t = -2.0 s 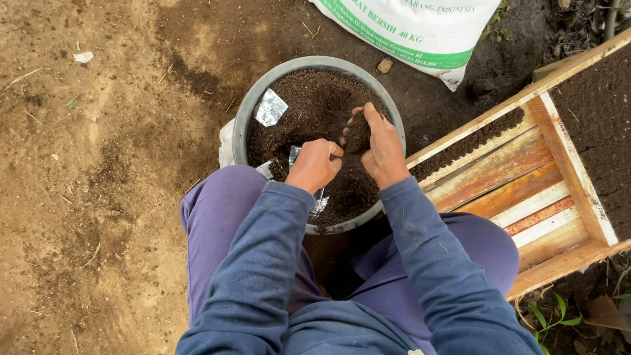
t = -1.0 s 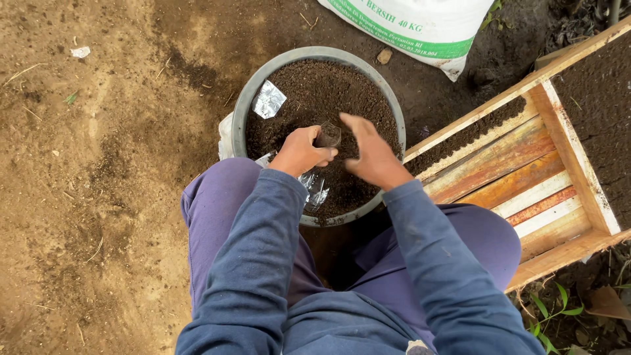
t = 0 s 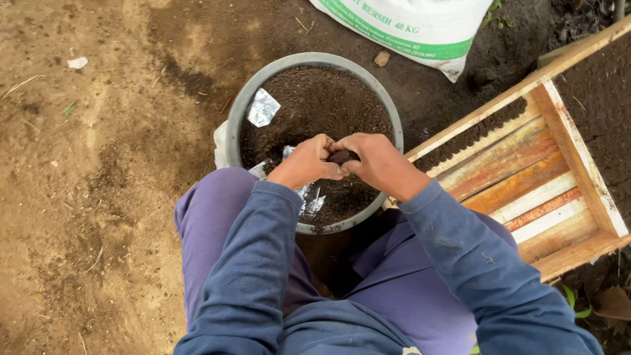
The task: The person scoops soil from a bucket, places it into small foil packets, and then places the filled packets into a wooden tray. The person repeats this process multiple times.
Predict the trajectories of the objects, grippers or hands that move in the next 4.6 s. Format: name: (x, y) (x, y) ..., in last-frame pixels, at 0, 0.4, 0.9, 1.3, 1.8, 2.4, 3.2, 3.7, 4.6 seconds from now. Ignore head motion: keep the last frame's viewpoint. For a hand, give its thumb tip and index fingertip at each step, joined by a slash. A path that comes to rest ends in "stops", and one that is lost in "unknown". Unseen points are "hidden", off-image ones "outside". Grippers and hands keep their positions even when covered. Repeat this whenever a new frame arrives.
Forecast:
small foil packet: (340, 158) (505, 107) (536, 95) (527, 97) hidden hidden hidden hidden hidden
small foil packet: hidden hidden hidden (280, 160) (296, 156) (314, 153) (326, 150) (327, 158) (315, 160)
left hand: (342, 170)/(340, 153) (290, 188)/(272, 173) (298, 194)/(278, 176) (291, 179)/(286, 181) (305, 177)/(289, 156) (299, 142)/(300, 141) (325, 151)/(318, 148) (322, 138)/(322, 143) (302, 139)/(314, 143)
right hand: (338, 165)/(335, 144) (492, 117)/(501, 109) (533, 99)/(544, 85) (532, 99)/(539, 86) (356, 134)/(357, 135) (320, 152)/(324, 149) (329, 143)/(333, 141) (327, 144)/(331, 140) (309, 142)/(325, 130)

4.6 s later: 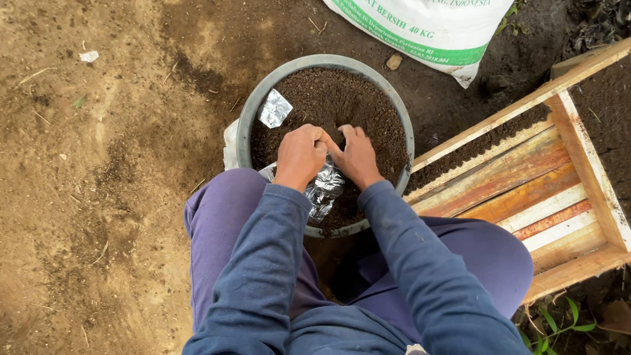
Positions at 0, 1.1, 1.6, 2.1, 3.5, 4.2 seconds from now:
small foil packet: (328, 161) (348, 148) (340, 148) (346, 157) (345, 156) (341, 152)
left hand: (317, 139)/(328, 144) (340, 142)/(348, 126) (351, 161)/(346, 143) (367, 171)/(350, 139) (356, 170)/(361, 154) (354, 167)/(353, 147)
right hand: (323, 142)/(339, 131) (369, 156)/(360, 152) (351, 158)/(348, 151) (360, 101)/(359, 125) (349, 158)/(348, 153) (495, 175)/(495, 186)

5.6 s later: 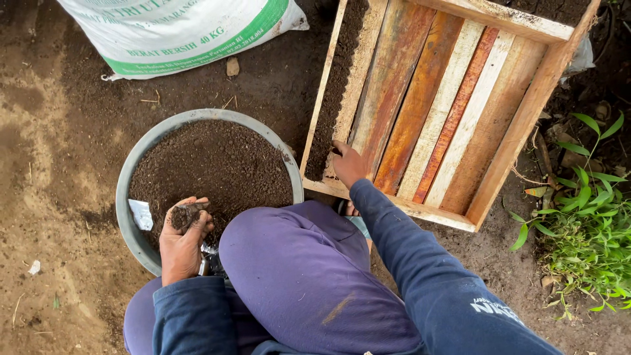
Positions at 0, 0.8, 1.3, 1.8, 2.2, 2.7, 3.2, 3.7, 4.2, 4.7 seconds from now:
small foil packet: (185, 217) (186, 213) (186, 212) (185, 214) (187, 214) (190, 214) (199, 184) (267, 127) (348, 12) (359, 1)
left hand: (204, 212)/(193, 200) (204, 211)/(194, 198) (203, 210)/(194, 197) (204, 212)/(196, 198) (206, 211)/(195, 198) (208, 211)/(199, 198) (219, 180)/(206, 163) (286, 128)/(281, 111) (317, 89)/(301, 56) (334, 129)/(341, 103)
right hand: (337, 158)/(333, 141) (350, 114)/(349, 100) (346, 91)/(351, 75) (358, 74)/(357, 55) (364, 57)/(365, 35) (373, 42)/(367, 22) outside (276, 44)/(266, 26) (347, 24)/(344, 15) (361, 6)/outside

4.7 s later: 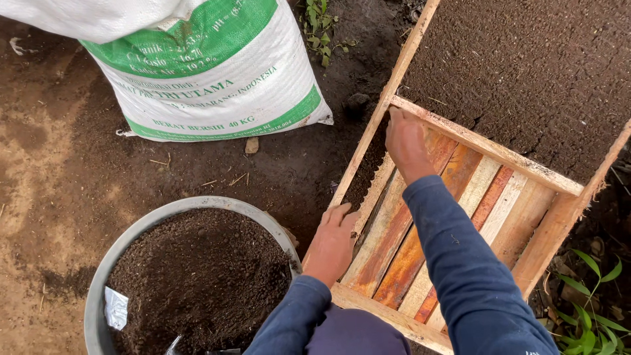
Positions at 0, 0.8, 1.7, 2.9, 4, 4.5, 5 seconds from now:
small foil packet: (386, 120) (375, 129) hidden hidden hidden hidden hidden
small foil packet: hidden hidden hidden (192, 322) (180, 324) (209, 309) (201, 311)
left hand: (347, 239)/(358, 214) (354, 239)/(358, 207) (206, 341)/(186, 323) (179, 317)/(183, 313) (160, 317)/(173, 315) (206, 316)/(206, 297) (195, 314)/(201, 285)
right hand: (388, 125)/(390, 119) (385, 128)/(380, 118) (237, 295)/(186, 277) (183, 314)/(191, 310) (177, 302)/(195, 268) (164, 278)/(161, 291) (213, 317)/(200, 312)

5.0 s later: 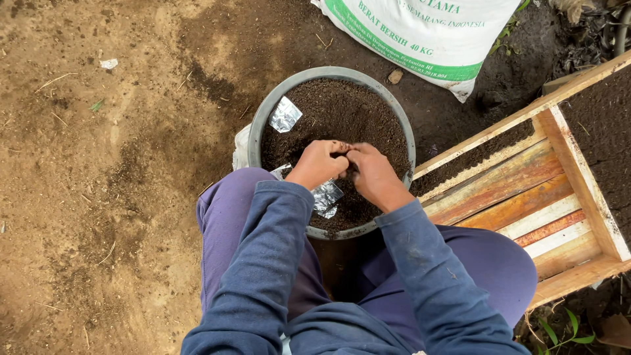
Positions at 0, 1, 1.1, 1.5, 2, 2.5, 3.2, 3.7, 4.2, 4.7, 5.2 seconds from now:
small foil packet: (346, 163) (343, 162) (343, 160) (356, 160) (560, 121) (529, 127) hidden hidden hidden hidden hidden
small foil packet: hidden hidden hidden hidden (317, 192) (336, 158) (337, 149) (341, 157) (320, 156) (339, 164) (339, 158)
left hand: (346, 160)/(351, 146) (361, 171)/(348, 149) (358, 171)/(343, 149) (346, 171)/(338, 156) (314, 183)/(314, 183) (332, 154)/(331, 156) (330, 144)/(326, 142) (332, 139)/(336, 145) (309, 151)/(315, 152) (332, 157)/(340, 154) (340, 161)/(335, 148)
right hand: (355, 171)/(346, 163) (363, 109)/(360, 132) (353, 115)/(351, 138) (357, 164)/(354, 150) (559, 123)/(562, 114) (532, 131)/(534, 136) (340, 139)/(340, 140) (340, 146)/(347, 151) (325, 125)/(324, 105) (354, 98)/(369, 115) (346, 135)/(336, 133)

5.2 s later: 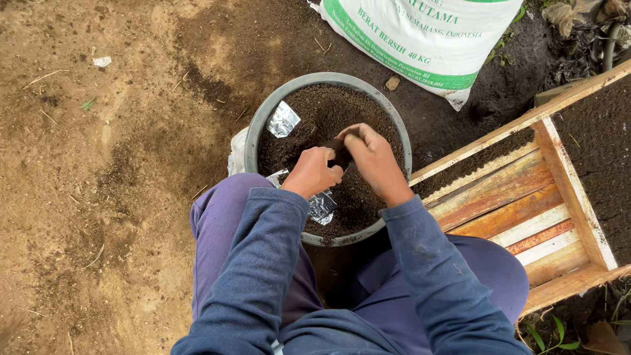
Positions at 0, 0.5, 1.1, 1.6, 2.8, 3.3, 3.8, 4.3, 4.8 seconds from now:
small foil packet: (337, 163) (346, 163) (341, 165) (339, 165) (397, 153) (561, 134) (537, 135) hidden hidden
small foil packet: hidden hidden hidden hidden hidden (314, 197) (316, 192) (334, 173) (341, 170)
left hand: (338, 166)/(333, 153) (346, 173)/(347, 147) (345, 176)/(340, 163) (349, 177)/(345, 162) (331, 198)/(322, 180) (309, 193)/(306, 194) (310, 187)/(308, 189) (331, 170)/(333, 170) (336, 164)/(332, 158)
right hand: (346, 141)/(336, 138) (359, 168)/(350, 161) (364, 169)/(361, 169) (346, 153)/(350, 149) (397, 161)/(397, 144) (564, 139)/(565, 129) (549, 142)/(546, 123) (563, 137)/(548, 137) (446, 194)/(431, 203)

